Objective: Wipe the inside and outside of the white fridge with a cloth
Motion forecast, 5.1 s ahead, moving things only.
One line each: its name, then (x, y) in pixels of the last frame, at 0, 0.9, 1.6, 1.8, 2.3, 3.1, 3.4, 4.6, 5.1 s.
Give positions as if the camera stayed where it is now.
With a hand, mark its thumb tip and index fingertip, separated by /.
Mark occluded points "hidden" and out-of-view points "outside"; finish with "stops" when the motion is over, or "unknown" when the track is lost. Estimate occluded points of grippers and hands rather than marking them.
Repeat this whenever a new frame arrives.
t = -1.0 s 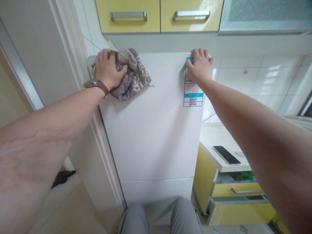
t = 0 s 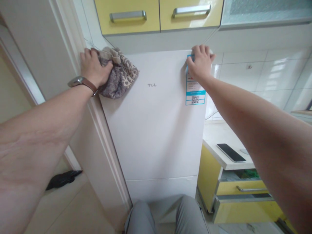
brown patterned cloth: (116, 73) (121, 108) (131, 153) (137, 167) (141, 169) (144, 84) (154, 108) (158, 164) (161, 94)
left hand: (112, 63)/(97, 56) (123, 109)/(116, 95) (133, 153)/(128, 142) (138, 167)/(134, 155) (141, 165)/(137, 154) (150, 83)/(143, 67) (163, 111)/(163, 94) (163, 166)/(171, 160) (167, 91)/(168, 77)

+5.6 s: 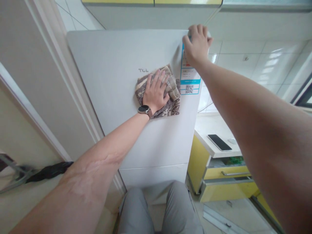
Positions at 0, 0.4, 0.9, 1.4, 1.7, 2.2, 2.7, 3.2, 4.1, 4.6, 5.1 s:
brown patterned cloth: (159, 92) (159, 102) (161, 108) (162, 115) (163, 117) (164, 123) (166, 136) (167, 155) (177, 92) (153, 68) (144, 63)
left hand: (168, 94)/(169, 77) (168, 104)/(172, 88) (168, 111)/(173, 98) (170, 116)/(174, 104) (170, 120)/(175, 107) (171, 126)/(176, 114) (172, 139)/(178, 129) (172, 158)/(178, 155) (184, 94)/(188, 80) (160, 63)/(157, 44) (154, 61)/(149, 44)
right hand: (186, 40)/(185, 38) (185, 40)/(185, 38) (185, 41)/(185, 37) (184, 42)/(185, 36) (184, 42)/(185, 35) (184, 42)/(185, 36) (184, 42)/(185, 36) (182, 42)/(183, 38) (182, 41)/(182, 37) (184, 42)/(183, 38) (182, 35)/(183, 27)

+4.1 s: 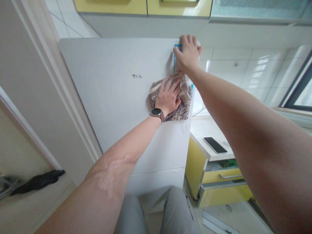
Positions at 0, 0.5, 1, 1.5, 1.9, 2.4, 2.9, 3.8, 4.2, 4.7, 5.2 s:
brown patterned cloth: (172, 97) (148, 74) (139, 69) (136, 70) (138, 72) (179, 58) (188, 41) (190, 62) (190, 81) (188, 112) (184, 149)
left hand: (179, 99)/(182, 86) (154, 69)/(151, 52) (148, 67)/(142, 52) (133, 63)/(133, 44) (102, 48)/(103, 40) (105, 46)/(102, 39) (107, 44)/(102, 39) (105, 42)/(100, 38) (104, 42)/(100, 38) (102, 42)/(99, 38) (100, 41)/(100, 38)
right hand: (175, 50)/(175, 46) (176, 51)/(176, 46) (174, 44)/(175, 36) (140, 78)/(136, 58) (125, 81)/(129, 66) (182, 64)/(181, 56) (177, 40)/(188, 32) (186, 66)/(188, 56) (186, 89)/(189, 77) (184, 119)/(186, 110) (181, 152)/(184, 146)

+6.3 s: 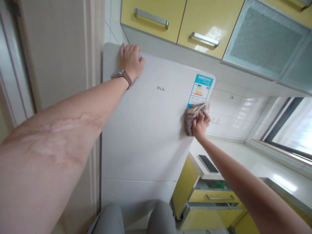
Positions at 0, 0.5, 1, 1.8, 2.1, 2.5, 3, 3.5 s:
brown patterned cloth: (196, 118) (195, 83) (186, 90) (179, 108) (177, 114) (176, 119) (174, 124) (173, 128)
left hand: (144, 59)/(145, 56) (143, 60)/(143, 57) (143, 59)/(141, 58) (143, 59)/(141, 57) (143, 58)/(141, 58) (143, 58)/(141, 55) stops
right hand: (195, 119)/(198, 111) (190, 82)/(187, 87) (177, 96)/(181, 85) (171, 116)/(173, 105) (170, 122)/(171, 111) (168, 127)/(169, 116) (167, 133)/(167, 121) (166, 136)/(165, 126)

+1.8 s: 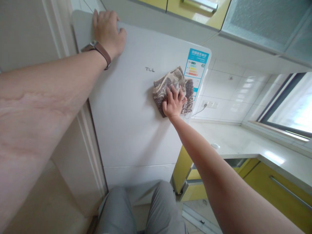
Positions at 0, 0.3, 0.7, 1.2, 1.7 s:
brown patterned cloth: (173, 92) (171, 98) (170, 104) (169, 109) (168, 114)
left hand: (123, 30)/(121, 29) (123, 29)/(121, 29) (123, 29)/(121, 25) (123, 29)/(119, 22) (123, 29)/(120, 23)
right hand: (165, 101)/(166, 88) (164, 108)/(164, 96) (163, 113)/(162, 102) (162, 119)/(161, 108) (162, 123)/(160, 112)

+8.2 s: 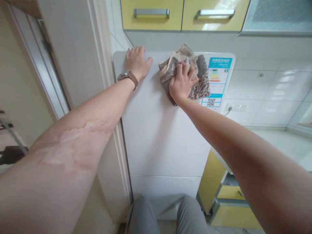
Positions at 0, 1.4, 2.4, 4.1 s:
brown patterned cloth: (185, 75) (174, 83) (165, 99) (146, 137)
right hand: (175, 72)/(175, 65) (162, 94)/(159, 84) (157, 110)/(152, 103) (148, 143)/(143, 145)

